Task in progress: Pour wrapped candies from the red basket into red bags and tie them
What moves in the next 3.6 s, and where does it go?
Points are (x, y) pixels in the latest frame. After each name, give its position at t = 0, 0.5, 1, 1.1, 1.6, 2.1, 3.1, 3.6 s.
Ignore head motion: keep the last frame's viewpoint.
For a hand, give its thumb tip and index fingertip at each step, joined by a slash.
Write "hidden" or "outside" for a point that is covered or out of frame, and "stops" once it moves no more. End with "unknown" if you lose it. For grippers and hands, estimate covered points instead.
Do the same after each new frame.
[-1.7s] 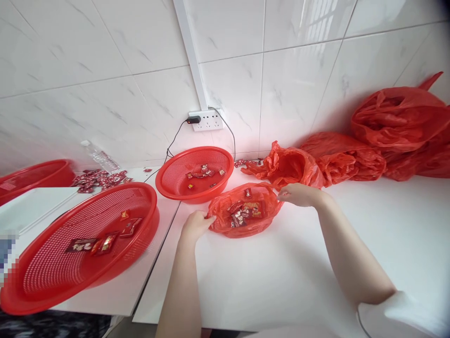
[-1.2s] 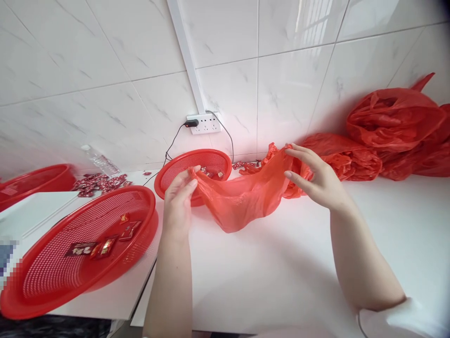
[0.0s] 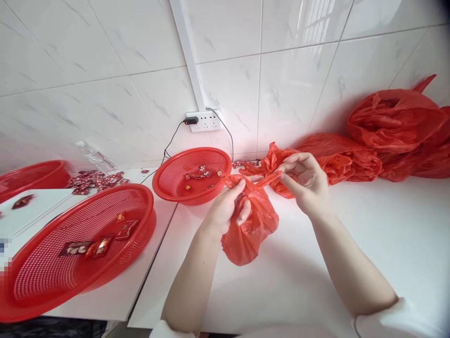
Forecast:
red plastic bag of candies: (250, 223) (248, 223) (252, 226) (254, 228) (255, 220) (266, 205) (246, 219) (298, 189)
left hand: (246, 180)/(262, 183) (238, 178)/(253, 180) (244, 192)/(252, 198) (238, 188)/(250, 192) (244, 190)/(249, 202) (218, 188)/(218, 201) (210, 198)/(224, 199) (209, 196)/(218, 197)
right hand: (281, 174)/(287, 166) (271, 213)/(267, 218) (256, 211)/(249, 170) (255, 208)/(247, 172) (274, 174)/(273, 172) (325, 145)/(309, 156) (258, 219)/(252, 217) (321, 183)/(313, 183)

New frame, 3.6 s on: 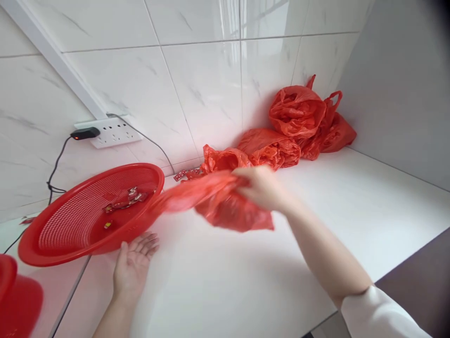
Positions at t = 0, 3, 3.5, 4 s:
red plastic bag of candies: (225, 202) (319, 197) stops
left hand: (126, 239)/(146, 234) (141, 246)/(132, 239) (110, 249)/(115, 248) (70, 269)/(95, 270)

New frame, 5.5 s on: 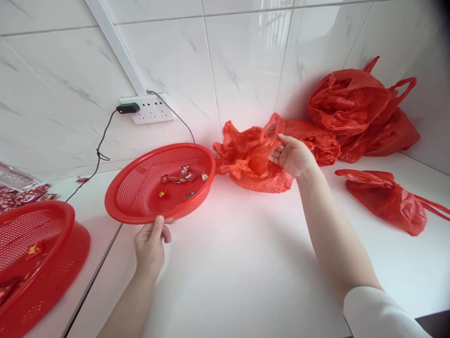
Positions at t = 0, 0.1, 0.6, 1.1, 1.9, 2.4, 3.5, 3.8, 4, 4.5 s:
thin red plastic bag: (255, 150) (255, 149) (269, 142) (263, 151) (218, 230) (216, 230) (214, 220) (215, 222) (212, 223) (196, 231)
left hand: (161, 216)/(169, 221) (161, 215)/(168, 220) (159, 215)/(167, 218) (158, 213)/(169, 217) (196, 232)/(202, 217) (197, 232)/(204, 218) (181, 219)/(192, 214) (179, 220)/(197, 214) (178, 219)/(195, 213) (184, 224)/(197, 222)
right hand: (278, 136)/(274, 142) (283, 132)/(280, 138) (291, 129)/(288, 133) (295, 122)/(289, 134) (222, 221)/(242, 215) (224, 218)/(243, 213) (265, 189)/(248, 182) (282, 191)/(261, 199) (291, 183)/(263, 186) (227, 220)/(215, 221)

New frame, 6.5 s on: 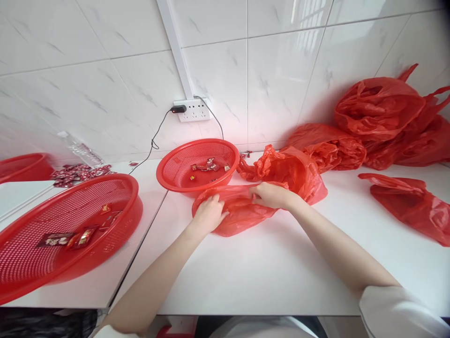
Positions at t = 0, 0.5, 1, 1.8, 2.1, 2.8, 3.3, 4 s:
thin red plastic bag: (238, 209) (239, 208) (240, 211) (238, 213) (236, 213) (234, 218) stops
small round red basket: (198, 167) (198, 167) (198, 167) (198, 167) (198, 167) (198, 159) (210, 147) (230, 150)
long red wrapped candy: hidden hidden hidden hidden hidden hidden (234, 165) (246, 171)
left hand: (228, 210)/(222, 208) (234, 224)/(226, 197) (230, 222)/(216, 229) (224, 226)/(224, 220) (230, 222)/(231, 207) (198, 195)/(199, 190) (211, 202)/(216, 195) (219, 208)/(222, 194)
right hand: (257, 204)/(254, 203) (257, 202)/(254, 190) unknown

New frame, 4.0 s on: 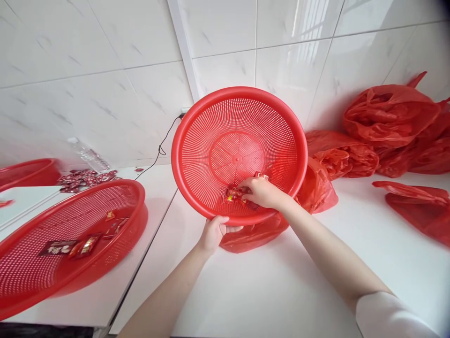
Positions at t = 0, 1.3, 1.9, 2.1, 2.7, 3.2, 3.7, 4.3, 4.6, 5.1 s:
small round red basket: (239, 156) (215, 151) (217, 152) (217, 153) (220, 155) stops
long red wrapped candy: (256, 177) (251, 164) (259, 163) (261, 160) (261, 158) (244, 161) (240, 166) (244, 170) (251, 168) (247, 174)
left hand: (229, 217)/(232, 202) (217, 207)/(219, 194) (218, 208)/(220, 197) (217, 208)/(221, 200) stops
right hand: (244, 195)/(239, 192) (246, 164)/(242, 179) (244, 168)/(240, 182) (245, 170)/(247, 187) (248, 164)/(250, 187) (242, 171)/(237, 178) (246, 173)/(242, 189) (248, 169)/(247, 172) (258, 156)/(254, 163) (242, 179)/(234, 173)

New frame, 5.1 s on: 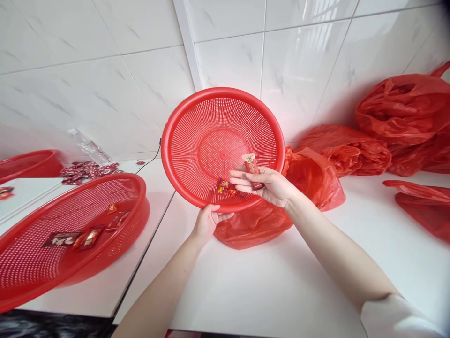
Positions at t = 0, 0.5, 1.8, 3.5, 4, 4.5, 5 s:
small round red basket: (223, 150) (216, 147) (215, 156) (213, 145) (232, 146) (228, 153) (203, 144)
long red wrapped candy: (252, 170) (246, 177) (251, 225) (251, 225) hidden hidden hidden
small red and gold wrapped candy: hidden hidden (238, 189) (236, 214) hidden hidden hidden
handful of wrapped candies: (227, 188) (227, 188) (227, 188) (227, 188) (239, 188) (258, 173) (248, 179)
left hand: (221, 205)/(225, 197) (217, 203)/(221, 190) (212, 201)/(215, 195) (214, 202)/(217, 195) (221, 209)/(224, 195) (223, 206)/(227, 199) (207, 198)/(209, 199)
right hand: (246, 175)/(238, 168) (241, 180)/(235, 193) (241, 194)/(235, 192) unknown

